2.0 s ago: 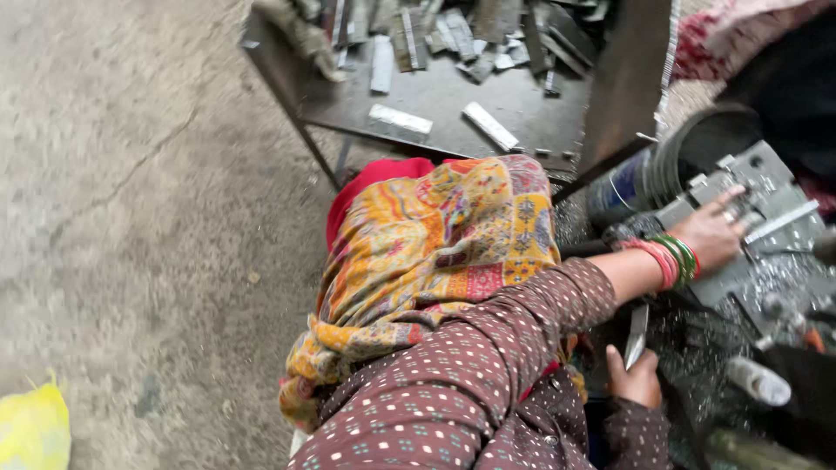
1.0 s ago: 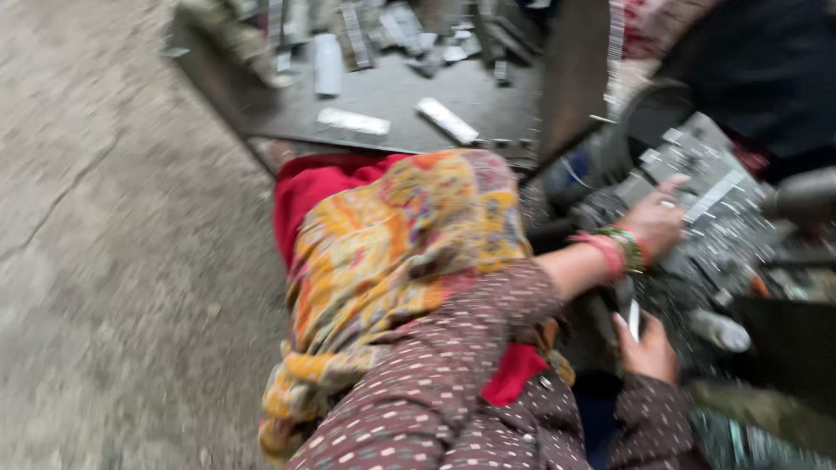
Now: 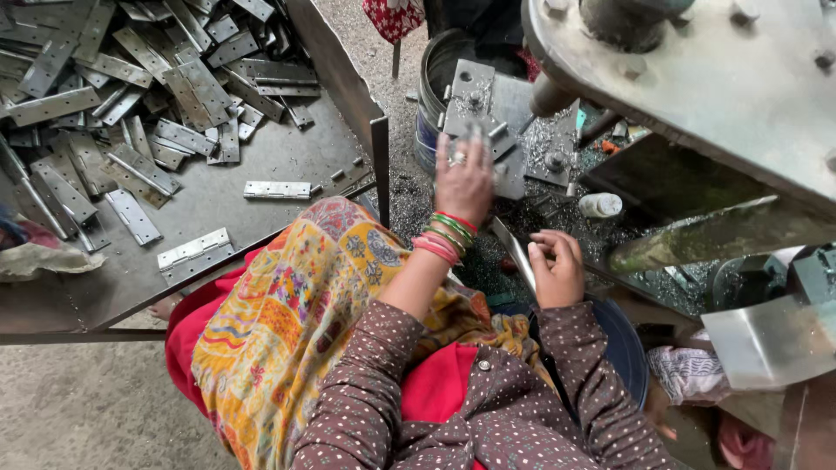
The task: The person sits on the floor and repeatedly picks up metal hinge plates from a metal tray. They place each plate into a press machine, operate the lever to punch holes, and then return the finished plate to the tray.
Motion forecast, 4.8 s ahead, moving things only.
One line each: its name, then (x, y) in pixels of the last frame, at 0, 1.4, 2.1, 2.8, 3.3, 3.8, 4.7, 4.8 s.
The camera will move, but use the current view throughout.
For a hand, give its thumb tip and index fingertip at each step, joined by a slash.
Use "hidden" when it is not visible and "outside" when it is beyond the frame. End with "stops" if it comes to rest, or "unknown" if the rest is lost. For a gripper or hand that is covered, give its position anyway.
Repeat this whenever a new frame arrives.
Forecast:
steel butt hinge: (486, 144) (512, 145) (523, 125) (529, 102) stops
steel butt hinge: (141, 174) (141, 174) (141, 174) (141, 174) (141, 174) (138, 153) (456, 169) (491, 157)
metal press lever: (519, 258) (503, 278) (509, 271) (521, 272) hidden hidden (520, 231) (524, 234)
left hand: (488, 168)/(482, 140) (497, 184)/(494, 165) (507, 175)/(504, 162) (487, 172)/(487, 158) (193, 195)/(160, 194) (150, 183)/(123, 176) (413, 174)/(409, 151) (454, 166)/(464, 136)
right hand: (532, 247)/(535, 239) (493, 305)/(513, 296) (500, 298)/(522, 284) (513, 300)/(529, 286) unknown

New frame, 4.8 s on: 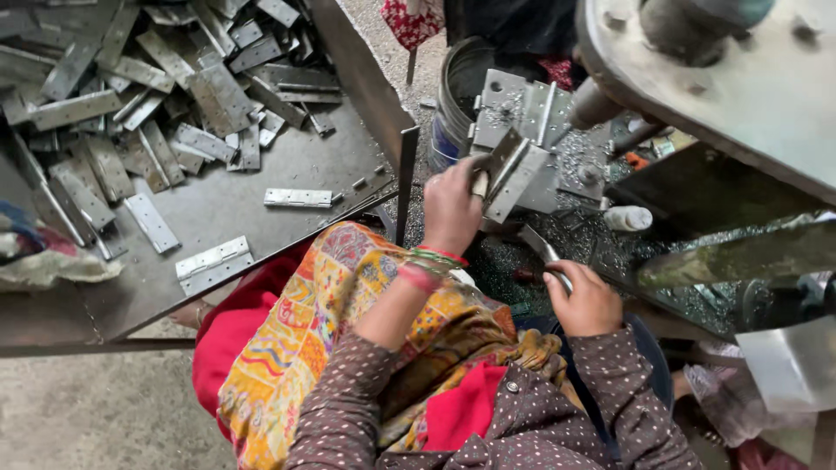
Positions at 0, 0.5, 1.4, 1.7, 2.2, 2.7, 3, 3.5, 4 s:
steel butt hinge: (546, 114) (546, 114) (535, 95) hidden hidden hidden hidden hidden hidden
steel butt hinge: (509, 175) (526, 180) (527, 153) (525, 150) (532, 131) (533, 119) (532, 121) (536, 196) (495, 163)
metal press lever: (545, 253) (535, 257) (533, 264) (520, 285) (523, 288) (527, 279) (521, 286) (547, 273) (543, 274)
left hand: (473, 185)/(483, 155) (517, 218)/(514, 196) (515, 192)/(511, 175) (513, 195)/(509, 175) (519, 178)/(516, 168) (521, 159)/(516, 150) (522, 162)/(516, 155) (524, 223)/(527, 208) (524, 189)/(521, 166)
right hand: (546, 277)/(551, 266) (531, 284)/(555, 267) (530, 298)/(554, 291) (510, 311)/(530, 302) (513, 309)/(535, 299) (517, 306)/(542, 300) (513, 311)/(537, 297) (558, 267)/(575, 252) (557, 266)/(571, 253)

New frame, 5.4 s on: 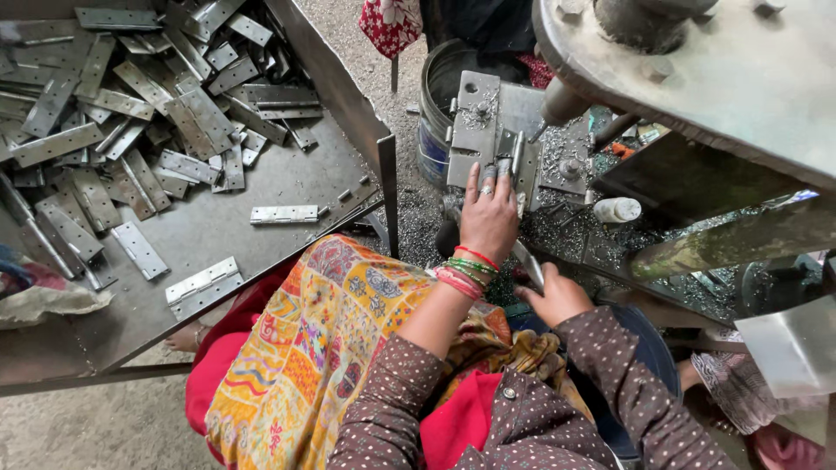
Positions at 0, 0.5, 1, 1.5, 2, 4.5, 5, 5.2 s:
steel butt hinge: (517, 164) (522, 172) (507, 135) (499, 136) (503, 116) (511, 124) stops
shiny steel butt hinge: (204, 287) (204, 287) (204, 287) (204, 287) (204, 287) (268, 254) (290, 233) (283, 220)
metal press lever: (529, 265) (530, 278) (525, 280) (520, 276) (540, 252) hidden hidden hidden
left hand: (508, 200)/(504, 176) (515, 202)/(509, 183) (506, 184)/(505, 186) (508, 178)/(503, 170) (509, 162)/(507, 162) (238, 268)/(220, 251) (252, 242)/(223, 219) (255, 226)/(236, 204)
right hand: (519, 291)/(546, 277) (520, 297)/(544, 282) (514, 306)/(531, 293) (506, 307)/(529, 287) (527, 284)/(559, 265) unknown

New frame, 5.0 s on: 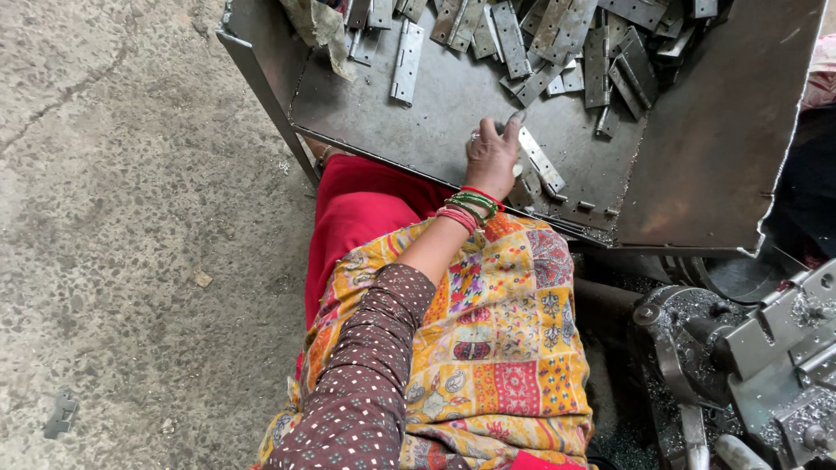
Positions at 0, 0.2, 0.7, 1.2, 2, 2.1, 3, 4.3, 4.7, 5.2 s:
shiny steel butt hinge: (515, 172) (534, 162) (553, 197) (739, 324) (780, 364) (782, 364) (779, 364) (821, 339) (827, 329) (752, 394)
metal press lever: hidden hidden (690, 428) (705, 432) (650, 413) (627, 416) (621, 411) (640, 408) (606, 402) (676, 458)
left hand: (505, 154)/(516, 116) (536, 153)/(554, 125) (552, 202)/(580, 193) (713, 374)/(753, 381) (746, 390)/(753, 371) (747, 389)/(753, 371) (754, 387)/(760, 364) (783, 361)/(790, 341) (788, 343)/(795, 327) (736, 418)/(752, 401)

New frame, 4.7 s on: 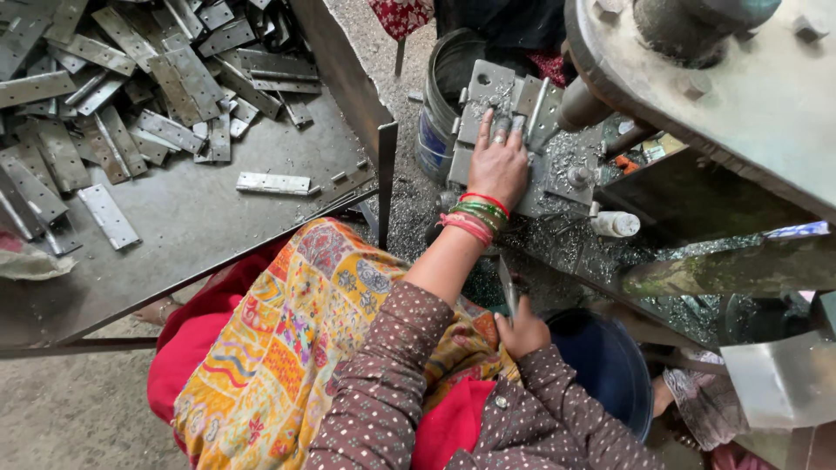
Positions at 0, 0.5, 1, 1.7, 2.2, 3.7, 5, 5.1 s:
shiny steel butt hinge: (537, 111) (528, 202) (489, 163) (525, 164) (525, 169) (537, 110) stops
metal press lever: (508, 286) (539, 291) (534, 283) (524, 268) (514, 288) (521, 274) (522, 265) (522, 267)
left hand: (517, 149)/(516, 132) (519, 236)/(518, 215) (540, 181)/(539, 169) (523, 199)/(511, 173) (511, 201)/(507, 180) (521, 156)/(515, 140) (264, 177)/(274, 161) (267, 177)/(276, 167)
right hand: (494, 314)/(518, 298) (547, 278)/(574, 256) (551, 277)/(573, 257) (537, 284)/(551, 266) (500, 319)/(521, 294) (511, 309)/(540, 298) (533, 268)/(543, 260) (533, 270)/(543, 261)

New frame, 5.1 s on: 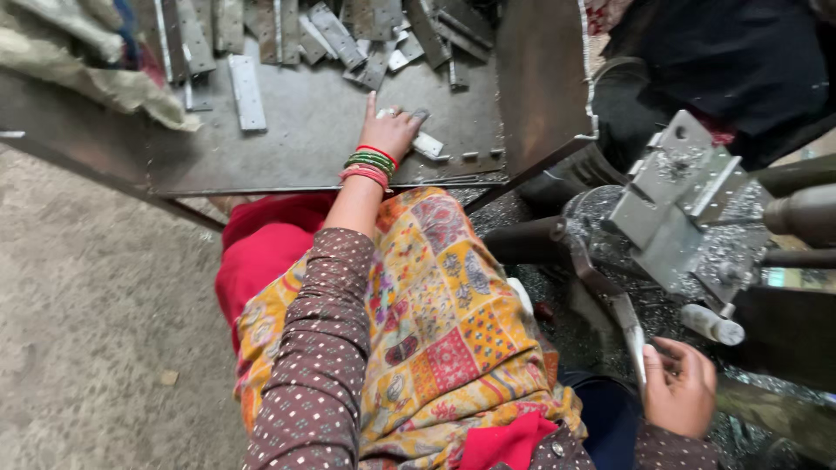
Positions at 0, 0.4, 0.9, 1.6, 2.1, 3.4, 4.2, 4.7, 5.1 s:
steel butt hinge, tarnished inside: (414, 136) (421, 138) (444, 151) (714, 270) (732, 278) (744, 244) (766, 211) (712, 276) (762, 338)
metal press lever: (634, 338) (647, 333) (661, 344) (661, 356) (658, 366) (617, 341) (586, 347) (644, 358) (650, 379)
left hand: (407, 127)/(419, 120) (413, 136)/(414, 133) (451, 169)/(437, 153) (676, 293)/(671, 253) (692, 305)/(697, 268) (680, 276)/(684, 255) (699, 239)/(695, 225) (655, 315)/(668, 288) (716, 325)/(720, 318)
right hand: (648, 348)/(659, 343) (658, 362)/(668, 354) (660, 364)/(674, 358) (653, 370)/(669, 362) (646, 370)/(661, 361) (588, 364)/(623, 367) (567, 364)/(595, 364) (653, 370)/(691, 358) (671, 375)/(707, 368)

